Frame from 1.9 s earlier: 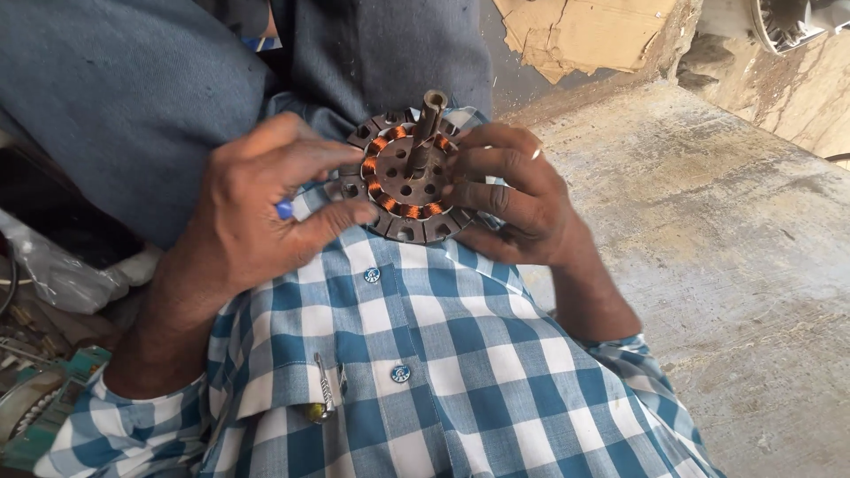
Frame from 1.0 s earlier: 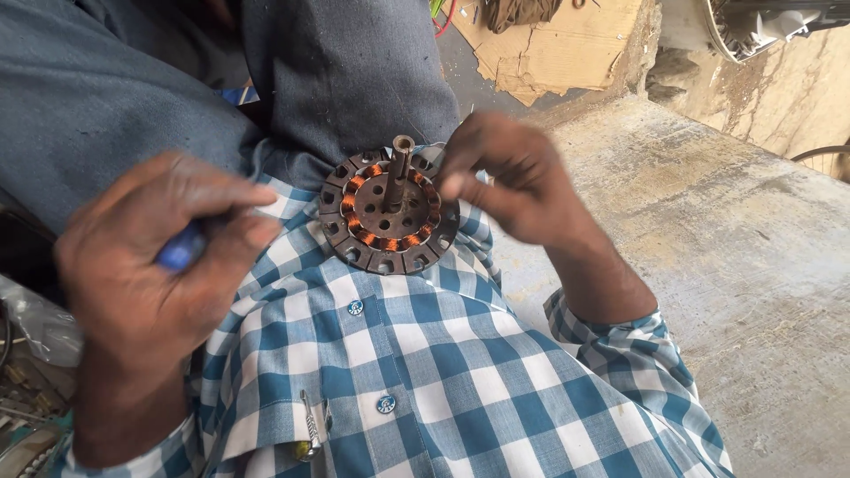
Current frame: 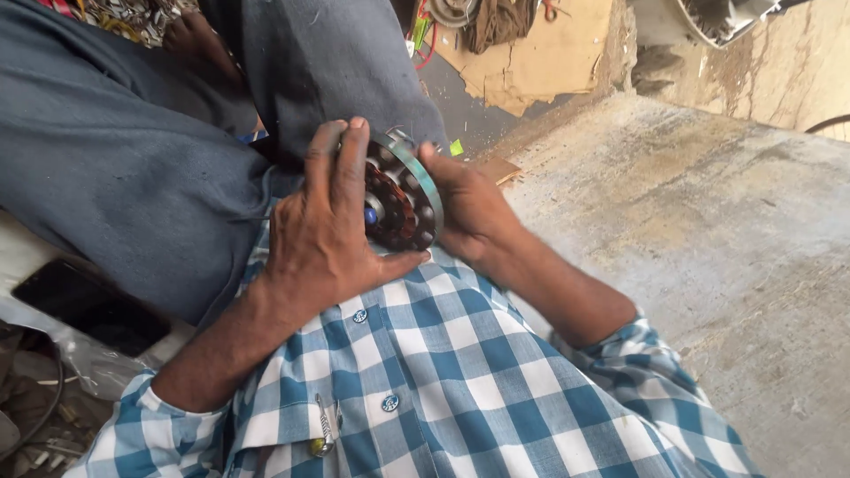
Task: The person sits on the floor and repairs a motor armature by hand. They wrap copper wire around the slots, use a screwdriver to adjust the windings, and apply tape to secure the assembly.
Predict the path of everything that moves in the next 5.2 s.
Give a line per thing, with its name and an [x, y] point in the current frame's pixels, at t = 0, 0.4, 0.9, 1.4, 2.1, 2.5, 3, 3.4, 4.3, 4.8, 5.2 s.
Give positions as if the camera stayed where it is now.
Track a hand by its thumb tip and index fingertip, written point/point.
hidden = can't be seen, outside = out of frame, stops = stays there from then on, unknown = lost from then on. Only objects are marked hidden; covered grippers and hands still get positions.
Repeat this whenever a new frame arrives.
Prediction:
round motor armature with copper windings: [397, 194] [389, 172] [390, 170] [389, 169] [388, 170] [387, 168] [380, 181] [380, 181] [392, 172] [377, 182] [360, 193]
small blue-handled screwdriver: [371, 215] [347, 177] [342, 166] [355, 192] [357, 186] [355, 195] [420, 79] [423, 74] [362, 189] [359, 195] [340, 226]
left hand: [422, 256]/[350, 116] [400, 216]/[350, 115] [364, 155]/[366, 134] [362, 181]/[373, 161] [368, 177]/[373, 160] [373, 185]/[379, 161] [435, 112]/[430, 84] [447, 94]/[448, 78] [393, 154]/[395, 134] [426, 216]/[374, 108] [416, 245]/[371, 141]
right hand: [433, 139]/[400, 158] [436, 163]/[426, 133] [431, 154]/[431, 152] [424, 165]/[426, 157] [421, 170]/[420, 163] [452, 151]/[459, 149] [486, 68]/[495, 63] [470, 113]/[453, 70] [421, 138]/[427, 141] [433, 131]/[440, 132] [420, 157]/[434, 147]

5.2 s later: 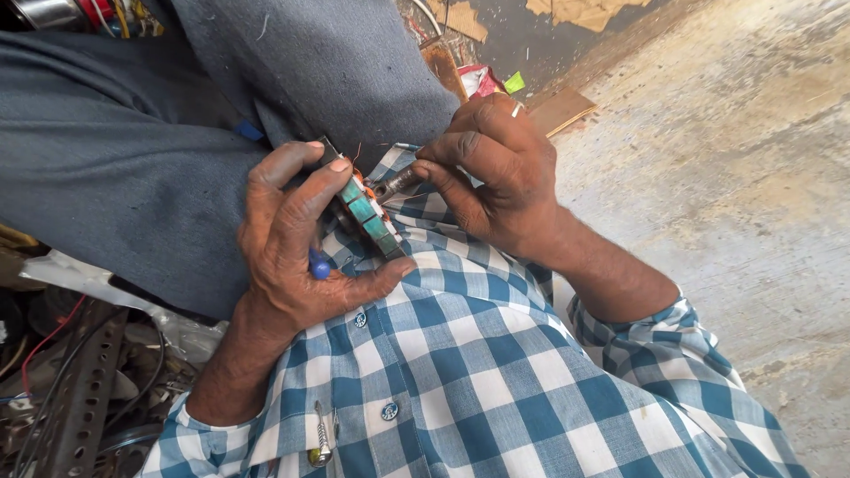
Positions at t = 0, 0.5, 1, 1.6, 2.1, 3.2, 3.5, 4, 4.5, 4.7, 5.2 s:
round motor armature with copper windings: [360, 203] [363, 204] [372, 202] [383, 181] [389, 174] [388, 177] [376, 182] [399, 159] [391, 162] [397, 190] [383, 169]
small blue-handled screwdriver: [320, 267] [323, 266] [326, 256] [286, 213] [231, 207] [314, 183] [282, 209] hidden hidden hidden hidden
left hand: [414, 270]/[344, 168] [416, 271]/[350, 167] [420, 261]/[354, 157] [358, 189]/[333, 149] [290, 177]/[285, 175] [356, 169]/[345, 165] [300, 183]/[266, 155] unknown
right hand: [417, 166]/[430, 157] [406, 168]/[418, 158] [406, 163]/[416, 158] [387, 150]/[394, 148] [398, 147]/[403, 141] [387, 226]/[388, 212] [396, 207]/[399, 198] [411, 188]/[410, 172] [398, 193]/[401, 179] [388, 203]/[384, 185] [378, 195]/[386, 182]

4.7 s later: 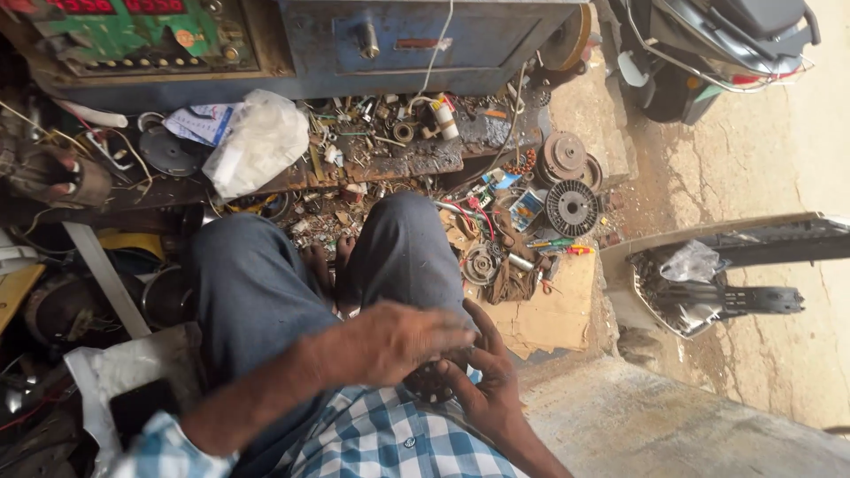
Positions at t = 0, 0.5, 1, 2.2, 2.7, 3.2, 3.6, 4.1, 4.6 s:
left hand: [442, 355]/[472, 328] [425, 340]/[425, 333] [438, 341]/[438, 333] [446, 344]/[441, 339] [444, 340]/[440, 338] [444, 341]/[439, 337] [447, 341]/[440, 338] [447, 344]/[439, 338] [441, 342]/[433, 338]
right hand: [442, 367]/[440, 358] [442, 357]/[440, 357] [444, 349]/[436, 329] [443, 357]/[469, 339] [449, 353]/[467, 335] [435, 367]/[457, 344] [428, 369]/[454, 338] [441, 350]/[454, 331] [443, 343]/[443, 334]

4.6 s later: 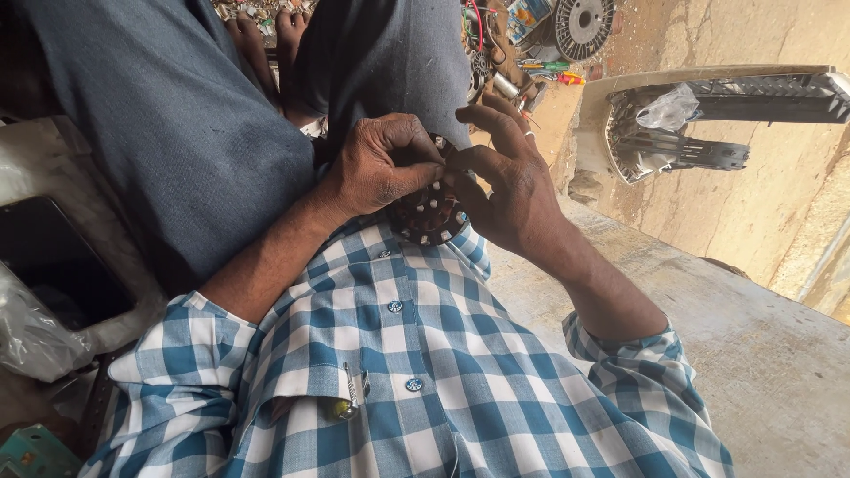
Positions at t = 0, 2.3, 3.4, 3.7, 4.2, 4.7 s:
round motor armature with copper windings: [430, 197] [428, 194] [443, 175] [443, 175] [443, 175] [442, 185]
small white insulation strip: hidden hidden [453, 241] [462, 230] [462, 221] [442, 185]
left hand: [443, 176]/[433, 170] [295, 27]/[285, 22] [449, 249]/[454, 233] [435, 234]/[457, 220] [457, 234]/[459, 211] [429, 184]/[433, 180]
right hand: [448, 178]/[452, 168] [474, 191]/[480, 184] [462, 241]/[459, 232] [468, 242]/[460, 222] [461, 235]/[472, 224] [482, 206]/[476, 189]

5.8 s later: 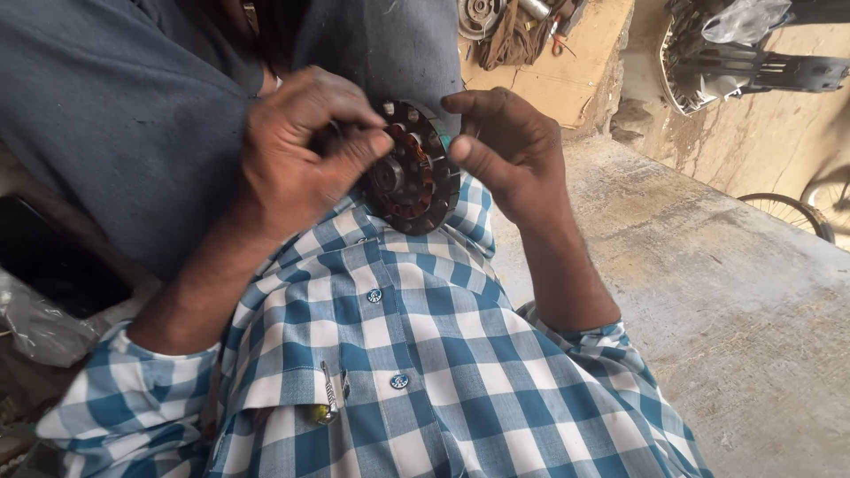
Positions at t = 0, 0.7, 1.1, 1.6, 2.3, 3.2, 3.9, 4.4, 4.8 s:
round motor armature with copper windings: [410, 167] [420, 171] [429, 170] [430, 167] [428, 169] [425, 169] [431, 170] stops
left hand: [390, 137]/[372, 126] [409, 160]/[398, 157] [394, 169]/[393, 164] [389, 177]/[389, 167] [385, 175]/[386, 162] [394, 172]/[391, 162] [396, 177]/[390, 166] [394, 177]/[391, 167] [413, 179]/[405, 160]
right hand: [457, 147]/[456, 120] [454, 146]/[459, 152] [464, 158]/[451, 165] [453, 157]/[436, 170] [454, 157]/[437, 171] [454, 163]/[461, 167] [454, 162]/[432, 165] stops

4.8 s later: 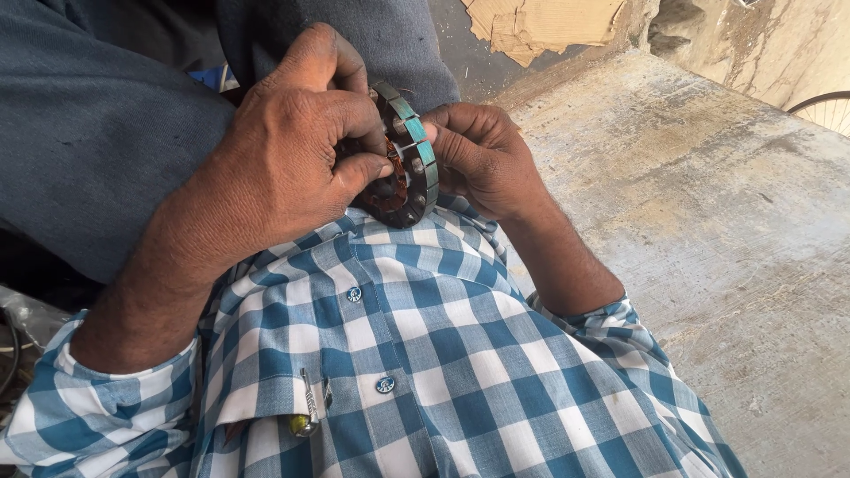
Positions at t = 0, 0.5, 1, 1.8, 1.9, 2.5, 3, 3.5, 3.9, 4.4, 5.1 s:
round motor armature with copper windings: [402, 155] [402, 156] [393, 153] [304, 182] [249, 144] outside outside outside outside outside outside
left hand: [384, 167]/[371, 147] [392, 172]/[370, 144] [369, 166]/[359, 141] [410, 249]/[234, 158] [369, 216]/[184, 149] [221, 52]/[177, 26] [203, 46]/[192, 67] [232, 54]/[241, 37] outside outside [101, 37]/outside
right hand: [433, 134]/[413, 145] [429, 138]/[412, 147] [427, 130]/[433, 134] [406, 95]/[363, 111] [323, 112]/[304, 99] [213, 27]/outside [228, 28]/[227, 10] [235, 73]/[241, 52] outside outside outside

